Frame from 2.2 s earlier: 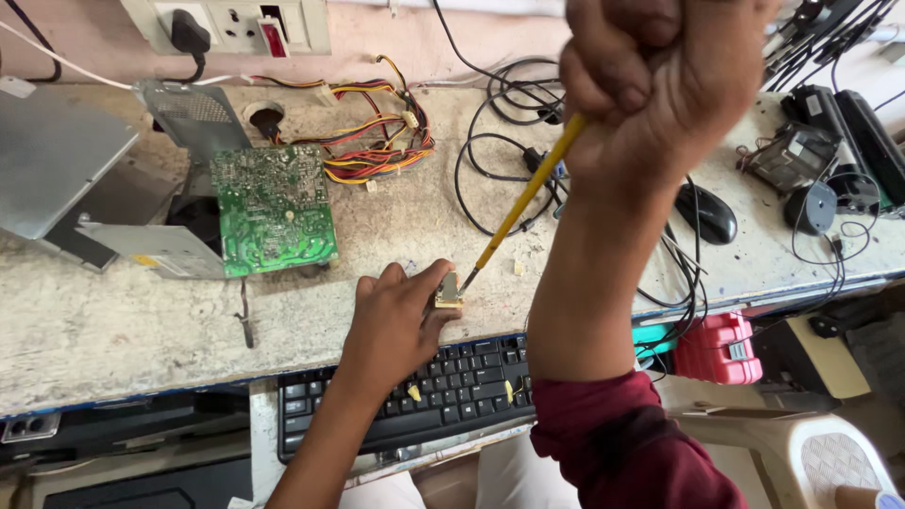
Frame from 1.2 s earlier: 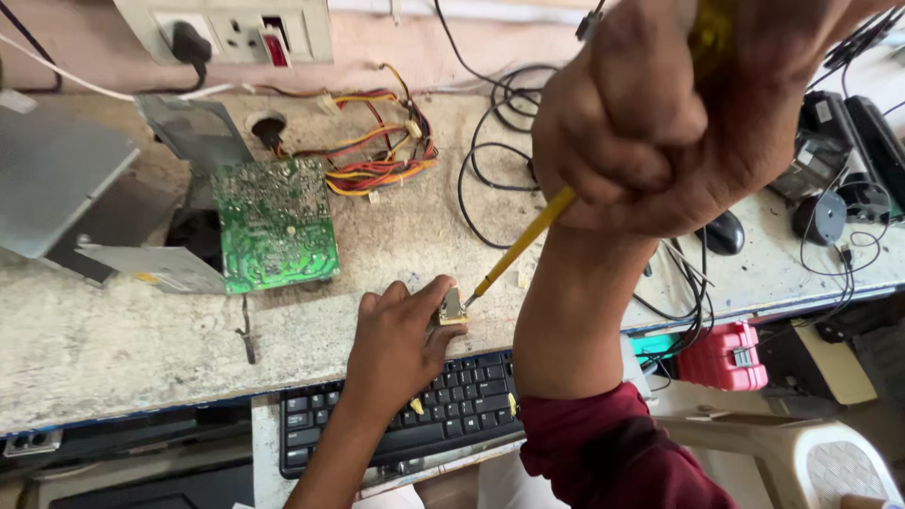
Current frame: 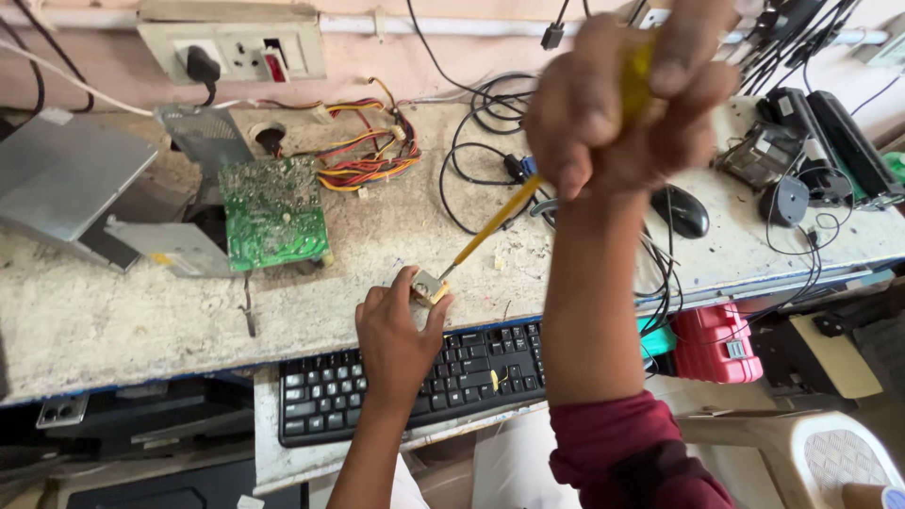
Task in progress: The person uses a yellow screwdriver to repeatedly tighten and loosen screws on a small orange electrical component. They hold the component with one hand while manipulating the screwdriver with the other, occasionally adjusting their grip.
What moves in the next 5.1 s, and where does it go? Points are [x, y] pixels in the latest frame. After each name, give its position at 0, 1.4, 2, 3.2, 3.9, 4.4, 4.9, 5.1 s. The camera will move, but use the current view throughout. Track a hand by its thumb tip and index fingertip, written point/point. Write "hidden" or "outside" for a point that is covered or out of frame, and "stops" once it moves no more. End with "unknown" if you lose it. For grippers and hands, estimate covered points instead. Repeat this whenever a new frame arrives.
long yellow screwdriver: [520, 198] [502, 199] [543, 211] [591, 343] [593, 362] [614, 314] [596, 313] [594, 311]
small orange copper-coil transformer: [427, 288] [435, 296] [443, 292] [428, 307] [437, 312] stops
left hand: [450, 298]/[416, 267] [454, 301]/[418, 277] [459, 297]/[427, 269] [428, 296]/[426, 294] [436, 296]/[427, 309] stops
right hand: [733, 78]/[659, 90] [636, 77]/[691, 32] [758, 135]/[734, 63] [835, 412]/[794, 425] [833, 435]/[792, 413] outside/[901, 334] outside/[841, 336] outside/[846, 341]

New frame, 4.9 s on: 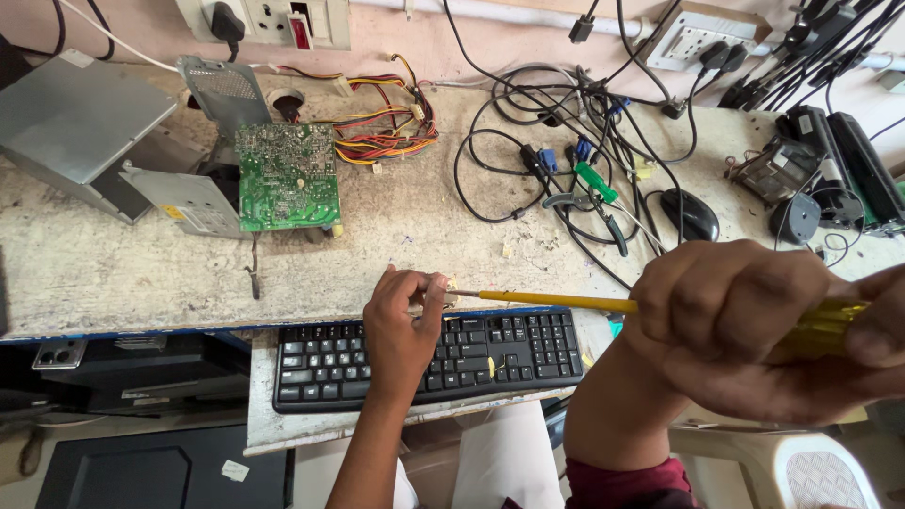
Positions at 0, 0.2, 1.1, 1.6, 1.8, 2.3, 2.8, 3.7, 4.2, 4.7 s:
long yellow screwdriver: [601, 304] [599, 302] [609, 270] [509, 222] [566, 248] [633, 273] [612, 262] [609, 255] [540, 175] [563, 185]
small orange copper-coil transformer: [441, 293] [442, 293] [446, 291] [450, 301] [449, 294] [447, 291] [446, 287] [449, 288] [451, 292] [446, 275]
left hand: [443, 277]/[433, 293] [442, 278]/[433, 294] [444, 278]/[438, 294] [439, 287]/[442, 285] [441, 292]/[444, 282] [446, 305]/[442, 269] [442, 304]/[439, 266] [446, 303]/[438, 266] [442, 308]/[438, 268] [452, 289]/[430, 267]
right hand: outside/[847, 341] outside/[852, 347] outside/[879, 231] [670, 109]/[607, 88] [788, 165]/[739, 133] outside/[822, 282] outside/[796, 259] [900, 277]/[807, 188] [804, 0]/[690, 45] [793, 41]/[710, 33]

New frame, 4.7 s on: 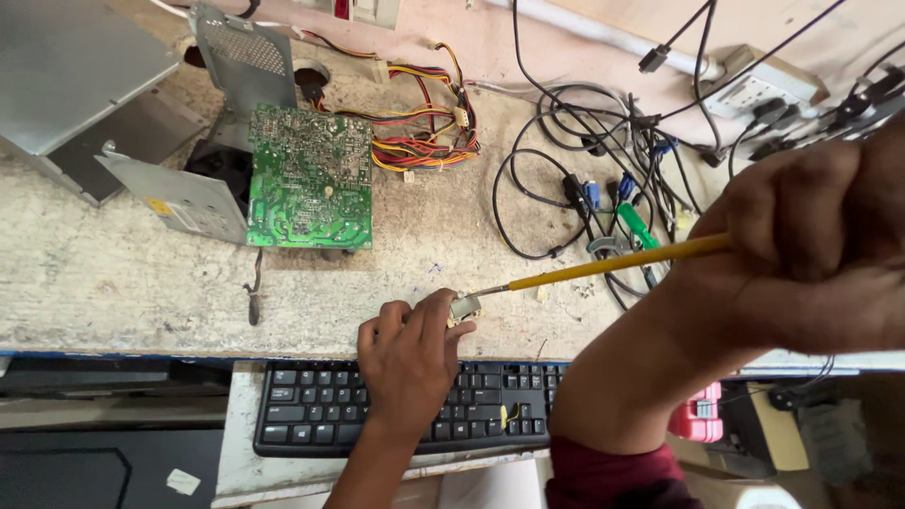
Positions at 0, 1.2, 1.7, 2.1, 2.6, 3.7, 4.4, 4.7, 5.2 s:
long yellow screwdriver: [651, 256] [713, 225] [682, 345] [685, 319] [763, 452] [616, 345] [588, 349] [586, 348] [577, 342]
small orange copper-coil transformer: [464, 307] [468, 312] [466, 316] [463, 316] [455, 315] stops
left hand: [468, 323]/[448, 295] [458, 331]/[454, 296] [454, 332]/[449, 305] [449, 330]/[449, 305] [453, 331]/[445, 303] [446, 339]/[450, 306] [456, 355]/[453, 322] [462, 332]/[454, 320] [451, 340]/[434, 313]
right hand: outside outside outside [880, 440]/[851, 368] [809, 453]/outside [512, 298]/[512, 271] [486, 336]/[473, 318] [475, 314]/[470, 294] [471, 294]/[464, 280]

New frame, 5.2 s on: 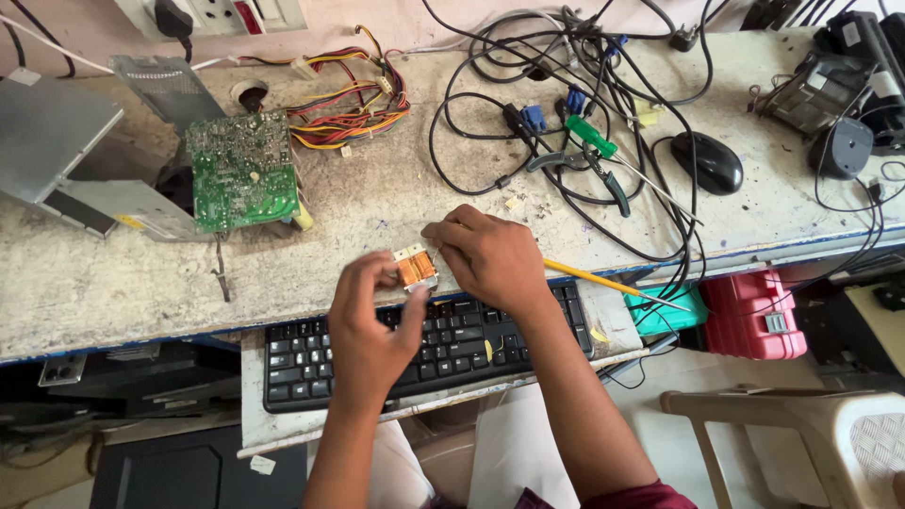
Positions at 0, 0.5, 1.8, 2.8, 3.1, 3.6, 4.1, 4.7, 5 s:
long yellow screwdriver: [554, 266] [561, 263] [560, 262] [659, 152] [470, 172] [348, 201] [298, 258] [320, 228] [394, 194]
small orange copper-coil transformer: [416, 269] [419, 259] [419, 257] [422, 263] [422, 266] [425, 269] [435, 271] stops
left hand: [421, 287]/[398, 265] [409, 278]/[406, 234] [422, 281]/[409, 226] [438, 280]/[413, 224] [439, 285]/[412, 227] [440, 288]/[416, 231] [448, 289]/[429, 252] stops
right hand: [439, 244]/[429, 232] [445, 246]/[433, 235] [443, 252]/[435, 231] outside outside outside/[293, 10] [94, 304]/[27, 273] [240, 114]/[231, 106] [549, 44]/[471, 33]

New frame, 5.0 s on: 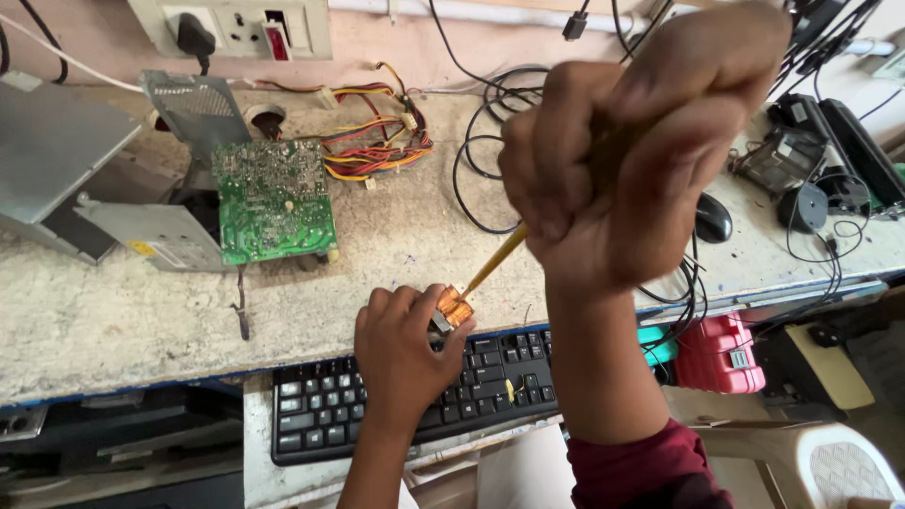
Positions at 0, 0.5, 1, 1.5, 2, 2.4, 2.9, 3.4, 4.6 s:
long yellow screwdriver: [515, 239] [484, 192] [417, 148] [406, 165] [479, 159] [498, 160] [492, 162] [480, 166] [461, 159]
green-handled screwdriver: [623, 203] [623, 203] [623, 203] [623, 203] outside [649, 11] hidden hidden [650, 158]
left hand: [470, 323]/[441, 291] [453, 303]/[427, 237] [419, 195]/[441, 208] [410, 202]/[430, 215] [478, 186]/[486, 207] [496, 184]/[494, 208] [484, 191]/[488, 210] [475, 190]/[484, 210] [458, 204]/[464, 234]
right hand: [714, 112]/[626, 94] [528, 48]/[438, 58] [556, 126]/[551, 78] [616, 202]/[638, 196] [767, 66]/[743, 79] [841, 63]/[808, 70] [883, 36]/[842, 39] [887, 28]/[845, 38] [685, 198]/[687, 202]

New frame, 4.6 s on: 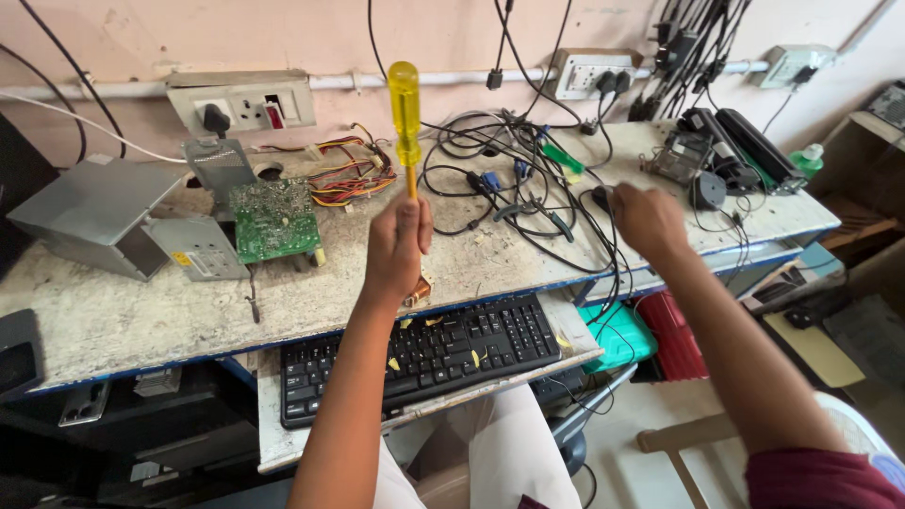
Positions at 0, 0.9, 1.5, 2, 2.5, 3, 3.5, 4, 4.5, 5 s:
long yellow screwdriver: [410, 174] [422, 171] [546, 252] [458, 166] [431, 166] [526, 197] [445, 159] [561, 259] [431, 157] [460, 183]
small orange copper-coil transformer: [417, 290] [429, 290] [437, 292] [432, 295] [436, 298] [437, 297] [438, 295] [440, 291] [438, 292] [446, 291]
green-handled screwdriver: [583, 170] [535, 169] [476, 169] stops
left hand: [410, 204]/[423, 232] [449, 296]/[418, 267] [455, 303]/[425, 277] [449, 303]/[421, 276] [455, 306]/[424, 278] [453, 303]/[422, 277] [454, 301]/[422, 276] [456, 301]/[426, 272] [454, 299]/[423, 272] [465, 300]/[430, 273]
right hand: [616, 196]/[620, 200] [473, 32]/[456, 93] [686, 226]/[623, 248] [563, 25]/[518, 63] [496, 20]/[464, 57] [615, 80]/[571, 123] [523, 10]/[493, 51] [661, 225]/[620, 258] [481, 24]/[462, 68] [544, 47]/[521, 94]

